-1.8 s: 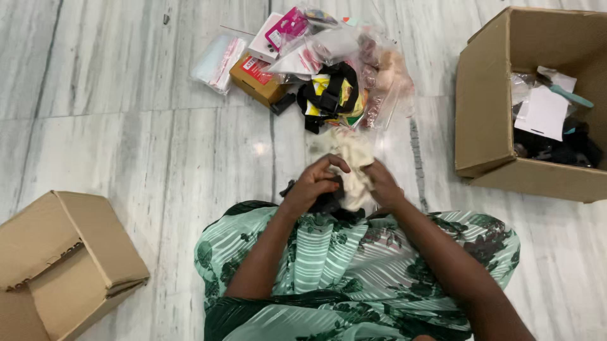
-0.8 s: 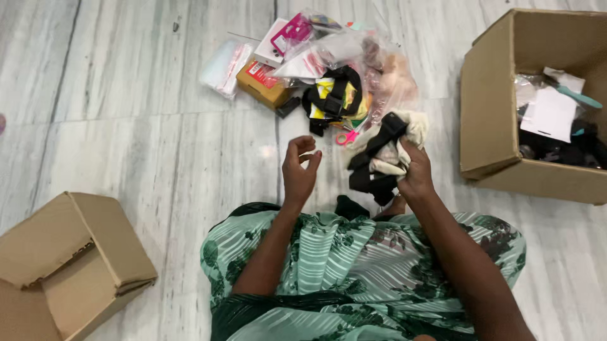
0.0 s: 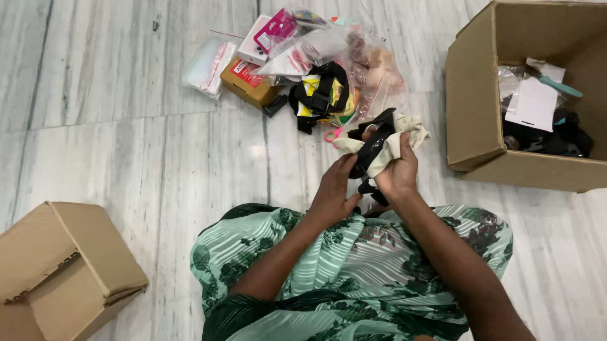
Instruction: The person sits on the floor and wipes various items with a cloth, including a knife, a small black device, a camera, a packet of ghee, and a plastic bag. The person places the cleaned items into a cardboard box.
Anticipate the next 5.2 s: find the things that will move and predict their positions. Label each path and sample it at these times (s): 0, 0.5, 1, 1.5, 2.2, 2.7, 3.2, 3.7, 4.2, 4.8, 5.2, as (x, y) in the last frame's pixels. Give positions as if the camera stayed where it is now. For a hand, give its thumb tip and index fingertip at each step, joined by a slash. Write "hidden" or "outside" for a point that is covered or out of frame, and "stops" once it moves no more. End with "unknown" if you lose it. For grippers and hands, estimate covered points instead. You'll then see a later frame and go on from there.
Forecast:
cream cloth: (391, 144) (404, 139) (346, 155) (345, 169) (353, 203) (350, 196) (352, 176) (351, 202) (379, 184) (341, 197) (330, 207)
black strap with camera mount: (372, 150) (325, 162) (315, 160) (324, 171) (313, 153) (315, 157) (321, 159) (326, 162) (308, 157) (320, 159) (282, 154)
left hand: (357, 196)/(351, 159) (304, 156)/(322, 152) (317, 162)/(330, 159) (330, 169)/(338, 166) (307, 151)/(322, 134) (322, 159)/(333, 140) (327, 165)/(338, 162) (334, 170)/(341, 145) (293, 151)/(322, 137) (308, 155)/(328, 145) (247, 138)/(273, 125)
right hand: (408, 133)/(378, 126) (432, 119)/(423, 113) (354, 177)/(368, 141) (352, 176)/(348, 153) (336, 191)/(332, 177) (343, 172)/(347, 162) (340, 174)/(351, 156) (352, 174)/(352, 168) (393, 146)/(387, 131) (334, 185)/(328, 178) (323, 205)/(317, 193)

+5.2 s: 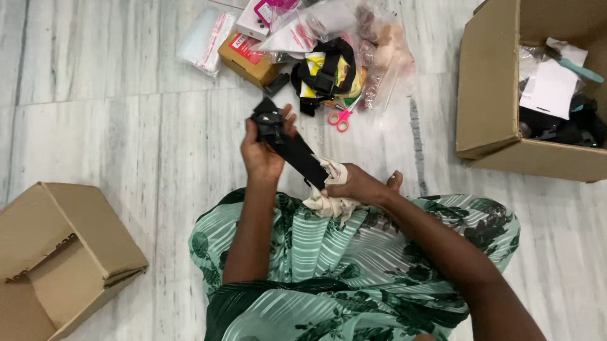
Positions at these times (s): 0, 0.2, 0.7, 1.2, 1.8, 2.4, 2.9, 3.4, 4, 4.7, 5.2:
cream cloth: (332, 194) (345, 180) (396, 155) (489, 115) (336, 158) (371, 150) (347, 186) (396, 151) (398, 139) (382, 137) (353, 164)
black strap with camera mount: (283, 137) (302, 133) (384, 138) (336, 169) (335, 188) (319, 138) (300, 150) (371, 141) (359, 151) (326, 151) (336, 161)
left hand: (245, 120)/(274, 106) (284, 118)/(307, 116) (361, 189)/(372, 172) (331, 146)/(346, 150) (337, 163)/(347, 170) (323, 148)/(317, 113) (279, 121)/(272, 115) (355, 162)/(347, 143) (322, 141)/(335, 138) (314, 137)/(311, 109) (338, 154)/(335, 131)
right hand: (325, 192)/(319, 179) (348, 164)/(338, 143) (423, 112)/(425, 103) (494, 108)/(508, 94) (344, 168)/(345, 142) (357, 156)/(356, 146) (333, 183)/(329, 177) (390, 132)/(381, 127) (398, 120)/(403, 110) (382, 136)/(371, 128) (346, 161)/(341, 151)

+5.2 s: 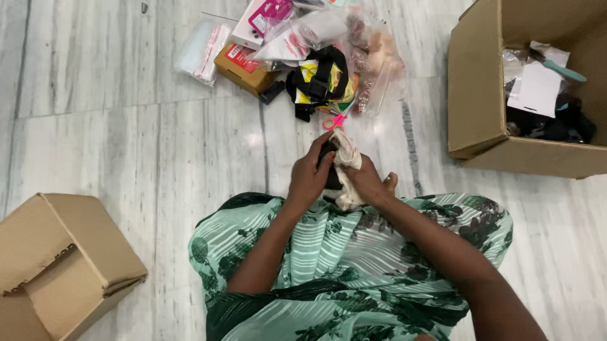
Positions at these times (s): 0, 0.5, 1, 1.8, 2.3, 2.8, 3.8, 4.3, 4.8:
cream cloth: (346, 166) (376, 134) (343, 182) (348, 183) (347, 169) (469, 118) (428, 125) (414, 126) (415, 128)
black strap with camera mount: (329, 163) (309, 155) (317, 170) (339, 143) (300, 163) (426, 98) (538, 45) stops
left hand: (331, 157)/(328, 135) (294, 136)/(303, 132) (302, 142)/(299, 121) (323, 149)/(316, 139) (323, 173)/(322, 148) (326, 158)/(321, 133) (309, 132)/(304, 121) (309, 105)/(303, 93) (305, 103)/(301, 100)
right hand: (340, 163)/(335, 154) (363, 141)/(366, 124) (330, 174)/(326, 164) (344, 153)/(338, 148) (347, 184)/(337, 139) (470, 109)/(505, 86) (422, 118)/(433, 98) (410, 123)/(417, 102) (408, 123)/(418, 102)

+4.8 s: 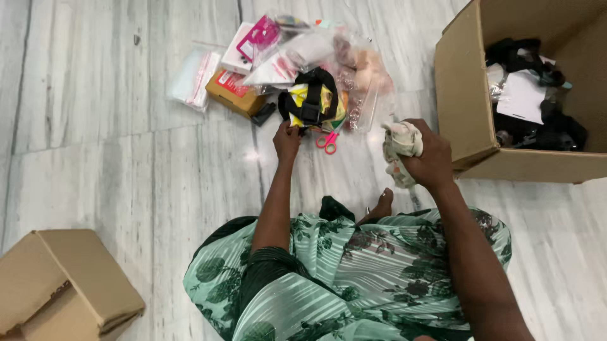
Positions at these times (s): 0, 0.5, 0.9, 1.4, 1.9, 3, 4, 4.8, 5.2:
cream cloth: (402, 149) (405, 144) (408, 144) (389, 160) (370, 168) (385, 142) (350, 137) (369, 120) (371, 129)
yellow Ruchi vanaspati packet: (315, 104) (309, 135) (307, 166) (307, 161) (304, 159) (344, 147) (314, 137) (361, 167) (347, 166)
left hand: (296, 126)/(291, 123) (302, 111)/(301, 110) (291, 132)/(293, 131) (303, 156)/(292, 155) (301, 152)/(298, 146) (320, 139)/(321, 130) (305, 146)/(321, 135) (329, 150)/(353, 143) (342, 151)/(345, 142)
right hand: (395, 144)/(403, 124) (400, 144)/(407, 122) (401, 142)/(409, 121) (380, 156)/(385, 132) (355, 163)/(340, 143) (368, 152)/(363, 129) (316, 182)/(315, 144) (375, 121)/(365, 112) (371, 134)/(381, 117)

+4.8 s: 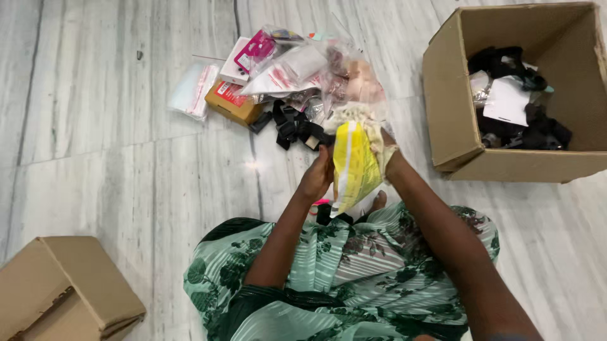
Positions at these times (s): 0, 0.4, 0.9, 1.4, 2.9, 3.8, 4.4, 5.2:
cream cloth: (360, 121) (357, 131) (333, 156) (337, 198) (376, 111) (349, 143) stops
yellow Ruchi vanaspati packet: (354, 166) (341, 166) (314, 147) (332, 150) (333, 170) (315, 164) (323, 156) (326, 156)
left hand: (323, 150)/(346, 143) (336, 151)/(339, 144) (292, 137)/(308, 131) (317, 137)/(297, 124) (336, 149)/(360, 143) (285, 135)/(297, 131) (290, 138)/(291, 142) (296, 150)/(294, 148)
right hand: (366, 121)/(357, 114) (362, 135)/(372, 119) (340, 146)/(327, 141) (349, 144)/(333, 140) (376, 114)/(385, 103) (318, 179)/(314, 163) (335, 172)/(329, 154) (348, 149)/(345, 140)

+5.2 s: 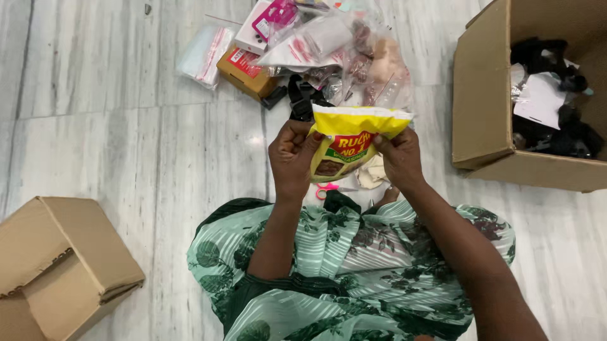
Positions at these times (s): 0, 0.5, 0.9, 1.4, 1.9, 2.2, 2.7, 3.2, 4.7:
yellow Ruchi vanaspati packet: (349, 142) (377, 142) (350, 148) (312, 158) (342, 135) (336, 126) (341, 129) (350, 132) (309, 153)
left hand: (319, 133)/(316, 130) (341, 140)/(344, 120) (322, 138)/(324, 134) (268, 120)/(273, 116) (304, 152)/(298, 98) (314, 141)/(294, 96) (314, 147)/(300, 105) (317, 150)/(310, 113) (264, 131)/(276, 130)
right hand: (374, 136)/(371, 126) (417, 120)/(402, 117) (385, 127)/(367, 121) (338, 188)/(321, 160) (371, 170)/(348, 143) (396, 141)/(362, 140) (364, 176)/(357, 126) (360, 174)/(354, 140) (369, 170)/(355, 131)

